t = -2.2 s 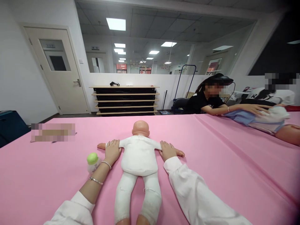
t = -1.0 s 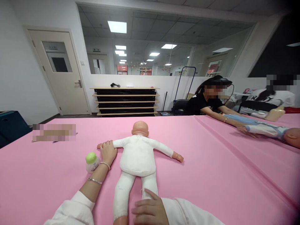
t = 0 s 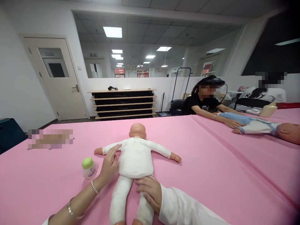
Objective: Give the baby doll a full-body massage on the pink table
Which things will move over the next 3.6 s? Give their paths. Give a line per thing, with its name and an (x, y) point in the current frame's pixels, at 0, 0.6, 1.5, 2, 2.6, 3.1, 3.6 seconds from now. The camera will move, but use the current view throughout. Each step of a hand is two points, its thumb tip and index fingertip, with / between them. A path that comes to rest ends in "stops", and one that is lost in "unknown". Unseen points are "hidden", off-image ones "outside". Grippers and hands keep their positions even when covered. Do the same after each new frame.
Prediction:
left hand: (115, 157)/(120, 147) (126, 200)/(133, 201) (125, 184)/(131, 182) (129, 220)/(138, 214) (125, 194)/(132, 192) (127, 203)/(137, 197) (131, 224)/outside
right hand: (143, 197)/(135, 193) (143, 224)/(131, 217) outside/(129, 218) (144, 196)/(135, 188) outside/(130, 212) (143, 206)/(133, 197) outside

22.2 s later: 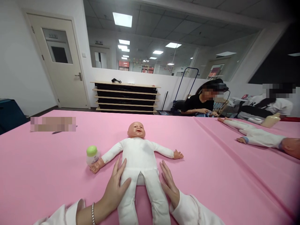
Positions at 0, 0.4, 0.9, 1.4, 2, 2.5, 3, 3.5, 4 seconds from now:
left hand: (130, 175)/(126, 158) (132, 184)/(138, 167) (130, 181)/(138, 168) (130, 181)/(138, 169) (130, 181)/(137, 169) (127, 186)/(133, 170) (121, 200)/(126, 179) unknown
right hand: (162, 179)/(160, 164) (151, 181)/(142, 166) (152, 180)/(143, 169) (151, 180)/(142, 169) (151, 180)/(142, 169) (154, 183)/(148, 170) (157, 187)/(151, 170) stops

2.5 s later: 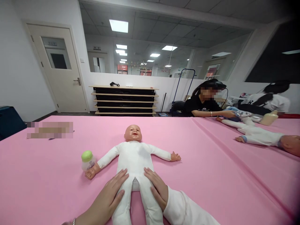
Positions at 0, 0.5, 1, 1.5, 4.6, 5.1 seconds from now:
baby doll with white cloth body: (135, 164) (135, 163) (135, 163) (135, 163) hidden (157, 147)
left hand: (122, 191)/(128, 175) (116, 206)/(121, 184) unknown
right hand: (150, 186)/(144, 173) (153, 191)/(147, 174) stops

